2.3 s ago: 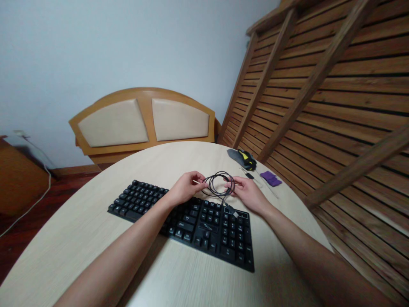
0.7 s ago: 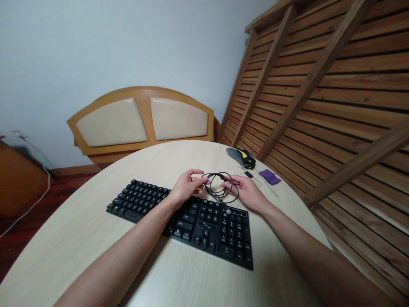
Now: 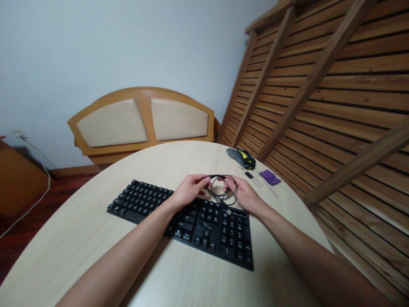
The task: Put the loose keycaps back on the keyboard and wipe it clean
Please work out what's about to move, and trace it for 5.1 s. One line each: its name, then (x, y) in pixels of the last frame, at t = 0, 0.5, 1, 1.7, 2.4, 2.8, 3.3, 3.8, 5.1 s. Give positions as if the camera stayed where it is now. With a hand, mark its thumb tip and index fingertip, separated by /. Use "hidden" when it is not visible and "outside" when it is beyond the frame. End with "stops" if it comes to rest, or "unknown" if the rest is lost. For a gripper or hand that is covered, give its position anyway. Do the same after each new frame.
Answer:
coiled black keyboard cable: (222, 188) (221, 188) (222, 185) (223, 182) (220, 180) (220, 180) (219, 181) stops
left hand: (215, 178)/(214, 184) (213, 175)/(213, 182) (219, 195)/(210, 185) (216, 184)/(211, 183) (215, 181)/(209, 182) (218, 189)/(213, 183) (209, 189)/(205, 180) (213, 188)/(207, 188) (216, 183)/(209, 183)
right hand: (225, 178)/(220, 185) (225, 179)/(220, 183) (227, 177)/(226, 184) (229, 177)/(220, 179) (229, 179)/(224, 187) (227, 178)/(225, 187) (227, 178)/(220, 175) stops

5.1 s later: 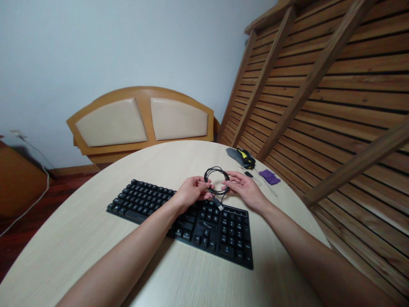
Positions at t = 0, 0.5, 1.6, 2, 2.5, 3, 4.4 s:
left hand: (216, 182)/(209, 183) (207, 181)/(206, 181) (219, 182)/(213, 182) (216, 178)/(211, 178) (215, 181)/(209, 175) (217, 185)/(208, 177) (221, 192)/(214, 185)
right hand: (225, 182)/(222, 174) (221, 196)/(218, 191) (221, 192)/(223, 167) (221, 193)/(218, 178) (222, 199)/(219, 182) (227, 191)/(225, 179) (224, 186)/(226, 177)

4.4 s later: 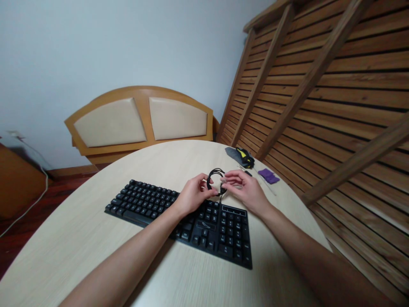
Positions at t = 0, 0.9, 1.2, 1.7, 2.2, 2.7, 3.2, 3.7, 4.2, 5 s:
black keyboard: (183, 221) (183, 221) (183, 221) (183, 221) (178, 219) (203, 186) (210, 179) (210, 178) (219, 174) (225, 171)
coiled black keyboard cable: (217, 182) (215, 181) (215, 186) (214, 187) (214, 189) (214, 189) (236, 175) (237, 177) (245, 171) (255, 174)
left hand: (220, 192)/(213, 185) (213, 188)/(208, 187) (210, 187)/(213, 184) (181, 188)/(175, 178) (151, 202)/(146, 187) (159, 211)/(155, 195) (170, 217)/(169, 200) (222, 217)/(217, 195) (226, 210)/(222, 190) (227, 201)/(225, 184)
right hand: (223, 186)/(225, 177) (217, 194)/(217, 190) (222, 187)/(220, 180) (218, 192)/(215, 181) (200, 255)/(190, 206) (203, 203)/(210, 179) (225, 175)/(235, 168) (238, 176)/(240, 177) (247, 176)/(244, 167) (249, 174)/(258, 171)

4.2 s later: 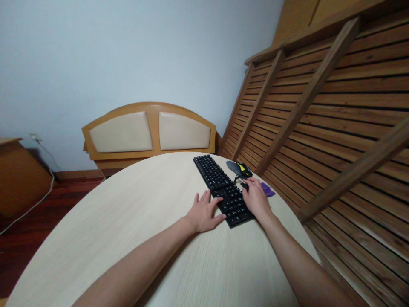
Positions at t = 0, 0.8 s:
coiled black keyboard cable: (243, 183) (252, 186)
right hand: (245, 188)/(242, 180) (247, 186)/(255, 185)

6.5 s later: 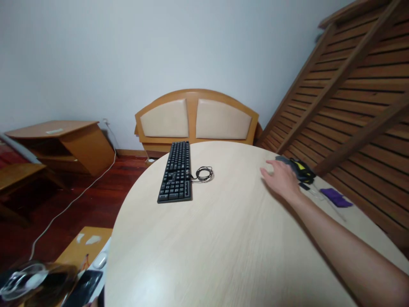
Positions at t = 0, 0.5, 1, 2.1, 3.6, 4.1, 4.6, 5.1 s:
black keyboard: (177, 170) (177, 170) (177, 170) (170, 169) (157, 179) stops
pile of cleaning tools (yellow-black brush, grey cloth, purple pieces): (303, 172) (299, 171) (266, 165) (204, 168) (194, 163) stops
right hand: (262, 169)/(266, 163) (294, 180)/(304, 169) (261, 175)/(263, 166) (199, 180)/(200, 171) (255, 188)/(255, 180) (249, 195)/(250, 181) (247, 201)/(247, 183) unknown

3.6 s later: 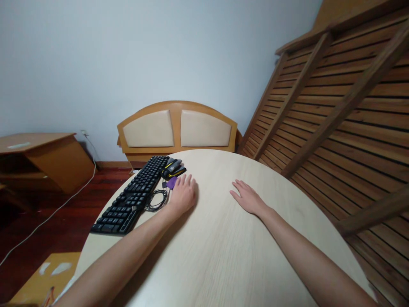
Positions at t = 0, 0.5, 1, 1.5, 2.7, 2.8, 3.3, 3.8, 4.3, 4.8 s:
black keyboard: (135, 191) (135, 191) (135, 191) (135, 191) (143, 190) (142, 189) (139, 189) (149, 171) (210, 192) (205, 204)
coiled black keyboard cable: (157, 200) (157, 200) (157, 200) (157, 200) (157, 200) (157, 200) (156, 203) (174, 214) (220, 247) (210, 246)
left hand: (194, 192)/(196, 181) (210, 203)/(209, 189) (209, 202)/(209, 188) (209, 202)/(209, 188) (157, 181)/(140, 174) (157, 181)/(139, 174) (153, 179)/(132, 169) (169, 155)/(146, 139) (222, 187)/(205, 163) (220, 205)/(208, 179)
right hand: (230, 192)/(231, 184) (225, 199)/(227, 186) (223, 205)/(224, 187) unknown

